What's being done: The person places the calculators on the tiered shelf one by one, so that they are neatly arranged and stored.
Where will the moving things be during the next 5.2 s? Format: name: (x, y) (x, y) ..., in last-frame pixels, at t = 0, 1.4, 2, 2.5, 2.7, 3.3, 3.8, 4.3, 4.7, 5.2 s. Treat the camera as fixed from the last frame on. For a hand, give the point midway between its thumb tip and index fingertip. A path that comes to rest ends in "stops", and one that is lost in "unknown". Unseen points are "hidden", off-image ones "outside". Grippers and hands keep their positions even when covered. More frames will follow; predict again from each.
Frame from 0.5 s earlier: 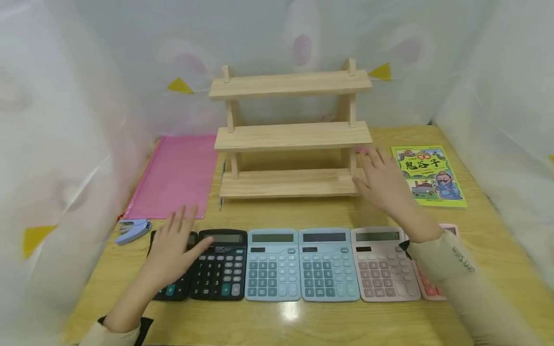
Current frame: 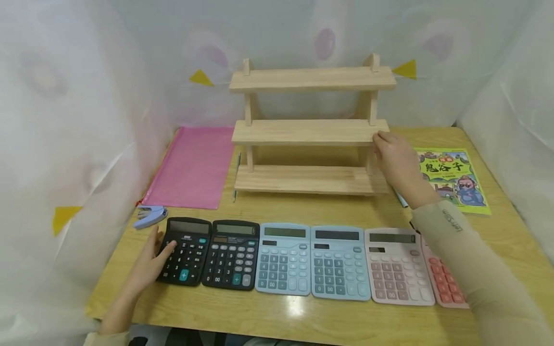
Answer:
black calculator with dark keys: (183, 252) (213, 207) (286, 175) stops
black calculator with gray keys: (232, 255) (232, 255) (232, 255) (232, 255) (232, 255) (232, 255) (232, 255) (233, 255) (235, 221) (338, 186)
left hand: (169, 232) (198, 182) (270, 154) (270, 145) (271, 146) (268, 147) (248, 199) (222, 228) (224, 196) (317, 160)

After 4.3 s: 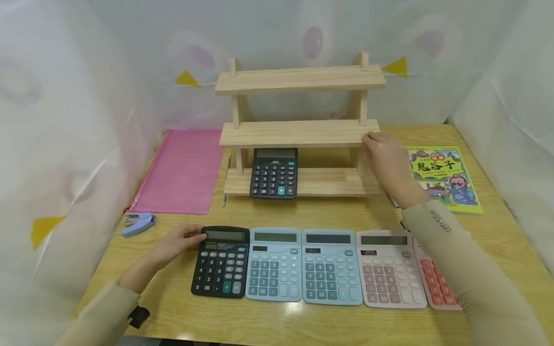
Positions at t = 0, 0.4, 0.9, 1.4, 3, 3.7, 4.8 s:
black calculator with gray keys: (222, 261) (223, 227) (327, 188) (333, 179) (336, 175) stops
left hand: (210, 234) (211, 201) (306, 162) (314, 158) (315, 160) (237, 143) (236, 142)
right hand: (366, 141) (367, 141) (369, 141) (368, 142) (368, 140) (367, 145) (467, 235)

